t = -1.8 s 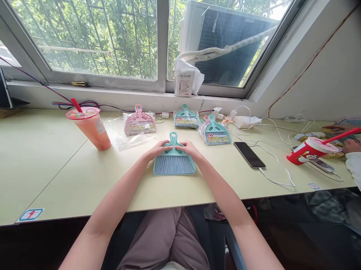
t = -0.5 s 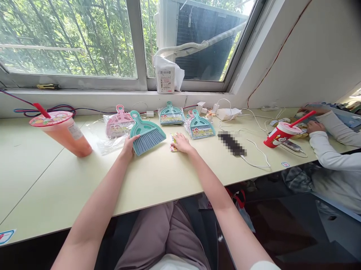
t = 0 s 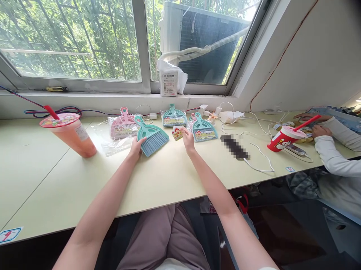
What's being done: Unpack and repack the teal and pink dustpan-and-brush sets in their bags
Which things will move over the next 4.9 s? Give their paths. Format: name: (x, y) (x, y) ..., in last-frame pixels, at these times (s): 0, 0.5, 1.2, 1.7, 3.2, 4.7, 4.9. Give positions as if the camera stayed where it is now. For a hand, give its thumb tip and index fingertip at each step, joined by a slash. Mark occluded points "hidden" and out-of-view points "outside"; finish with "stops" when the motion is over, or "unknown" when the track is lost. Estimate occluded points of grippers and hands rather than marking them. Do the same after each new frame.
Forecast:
teal dustpan-and-brush set: (151, 137) (160, 137) (158, 140) stops
colorful paper label card: (179, 133) (166, 145) (161, 143) stops
left hand: (148, 137)/(145, 135) (163, 143)/(155, 138) (154, 140)/(152, 139) (137, 137)/(141, 134) (141, 135)/(141, 134) (142, 137)/(143, 136) (142, 137)/(144, 136)
right hand: (180, 127)/(178, 128) (160, 143)/(167, 138) (238, 145)/(232, 143) (253, 156)/(246, 156) (254, 148)/(245, 152) (244, 135)/(236, 139) (246, 135)/(236, 138)

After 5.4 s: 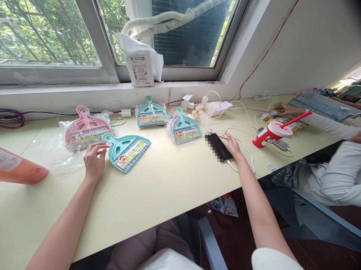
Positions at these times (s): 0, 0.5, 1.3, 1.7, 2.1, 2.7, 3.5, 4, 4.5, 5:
teal dustpan-and-brush set: (127, 151) (127, 151) (127, 151) (127, 151) (127, 151) (129, 152) (127, 150) (131, 147) (133, 148) (137, 145)
colorful paper label card: (130, 154) (130, 154) (130, 154) (130, 154) (130, 154) (132, 157) (128, 157) (133, 155) (137, 156) (141, 151)
clear plastic bag: (62, 156) (62, 156) (62, 156) (62, 156) (62, 156) (62, 156) (62, 156) (62, 156) (62, 156) (73, 164)
left hand: (106, 148)/(110, 146) (106, 149)/(111, 146) (107, 149)/(111, 147) (106, 150)/(112, 147) (108, 150)/(111, 148) (121, 155)/(118, 154) (124, 160)/(120, 144) (127, 159)/(119, 141) (128, 156)/(121, 142) (99, 156)/(87, 147)
right hand: (229, 135)/(219, 137) (228, 135)/(219, 135) (226, 135)/(219, 134) (223, 141)/(222, 132) (224, 141)/(222, 134) (195, 144)/(193, 138) (141, 153)/(149, 136) (140, 155)/(147, 145) (141, 154)/(148, 147) (146, 151)/(152, 144)

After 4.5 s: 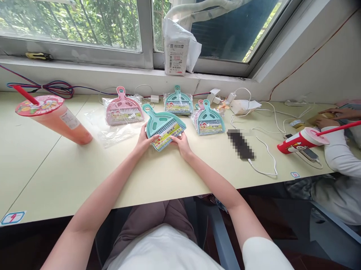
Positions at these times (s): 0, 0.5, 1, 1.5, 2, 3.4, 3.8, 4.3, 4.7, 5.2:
teal dustpan-and-brush set: (164, 128) (168, 126) (169, 125) (161, 135) (163, 134) (167, 127) (167, 124) (169, 128) (168, 126) (175, 124)
colorful paper label card: (167, 136) (171, 132) (173, 132) (166, 140) (169, 138) (170, 134) (172, 135) (172, 140) (171, 139) (180, 133)
clear plastic bag: (112, 132) (113, 133) (123, 120) (120, 120) (127, 118) (154, 125) (165, 127) (168, 131) (168, 129) (176, 127)
left hand: (159, 135)/(153, 122) (131, 131)/(123, 122) (128, 129)/(133, 121) (122, 124)/(125, 120) (127, 125)/(124, 117) (151, 127)/(161, 128) (164, 137)/(167, 132) (167, 141)/(164, 129) (165, 140)/(161, 128) (173, 152)/(176, 142)
right hand: (170, 135)/(175, 131) (175, 134)/(179, 129) (176, 133)/(179, 128) (171, 139)/(172, 131) (173, 138)/(174, 131) (173, 136)/(177, 129) (174, 135)/(178, 127) (182, 130)/(181, 131) (179, 130)/(178, 131) (179, 131)/(182, 130)

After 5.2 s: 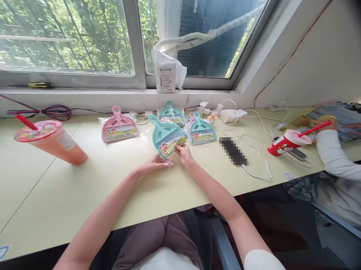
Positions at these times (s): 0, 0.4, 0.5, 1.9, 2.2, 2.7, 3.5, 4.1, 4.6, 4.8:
teal dustpan-and-brush set: (168, 137) (164, 138) (163, 137) (162, 139) (162, 140) (162, 141) (163, 145) (162, 147) (159, 149) (158, 149)
colorful paper label card: (173, 146) (168, 150) (168, 152) (164, 145) (165, 146) (164, 147) (163, 149) (163, 152) (160, 154) (159, 155)
clear plastic bag: (168, 140) (165, 141) (164, 140) (162, 142) (163, 144) (162, 144) (163, 147) (162, 148) (159, 150) (158, 151)
left hand: (167, 164)/(170, 154) (165, 154)/(162, 143) (164, 154)/(161, 144) (163, 153)/(160, 147) (163, 153)/(161, 146) (162, 153)/(159, 146) (161, 151)/(157, 145) (159, 152)/(155, 146) (156, 154)/(151, 148) (155, 156)/(149, 148)
right hand: (172, 143)/(175, 142) (171, 144)/(173, 143) (174, 142)/(174, 142) (167, 147)/(171, 143) (170, 146)/(173, 142) (171, 144)/(172, 141) (244, 154)/(238, 149) (243, 140)/(238, 139) (239, 141)/(233, 139) (238, 142)/(233, 138)

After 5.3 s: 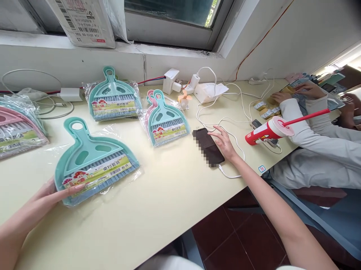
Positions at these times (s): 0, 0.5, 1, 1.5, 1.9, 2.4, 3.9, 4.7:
teal dustpan-and-brush set: (95, 164) (93, 164) (94, 164) (94, 163) (96, 162) (94, 161) (79, 178) (90, 163)
colorful paper label card: (97, 173) (96, 173) (96, 174) (96, 173) (97, 171) (96, 169) (81, 180) (94, 170)
clear plastic bag: (95, 166) (94, 166) (95, 166) (95, 166) (97, 165) (94, 165) (79, 181) (91, 167)
left hand: (83, 185)/(80, 165) (83, 185)/(81, 166) (81, 185)/(80, 166) (84, 183)/(82, 165) (84, 183)/(81, 164) (80, 184)/(82, 168) (52, 205)/(73, 176) (52, 208)/(63, 159)
right hand: (216, 140)/(208, 134) (216, 138)/(209, 137) (216, 139)/(214, 126) (218, 138)/(208, 136) (214, 140)/(212, 129) (217, 136)/(215, 127) (110, 172)/(114, 178) (116, 166)/(122, 158)

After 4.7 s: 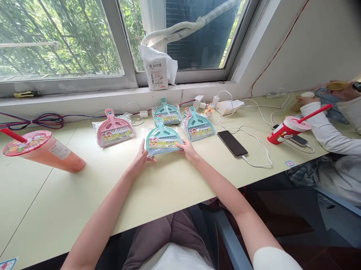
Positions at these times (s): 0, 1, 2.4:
teal dustpan-and-brush set: (163, 140) (155, 141) (114, 128)
colorful paper label card: (164, 143) (156, 146) (118, 135)
clear plastic bag: (163, 142) (156, 143) (114, 130)
left hand: (154, 152)/(150, 138) (142, 147)/(140, 143) (111, 133)/(106, 131)
right hand: (174, 143)/(175, 141) (167, 147)/(168, 147) (127, 133)/(131, 125)

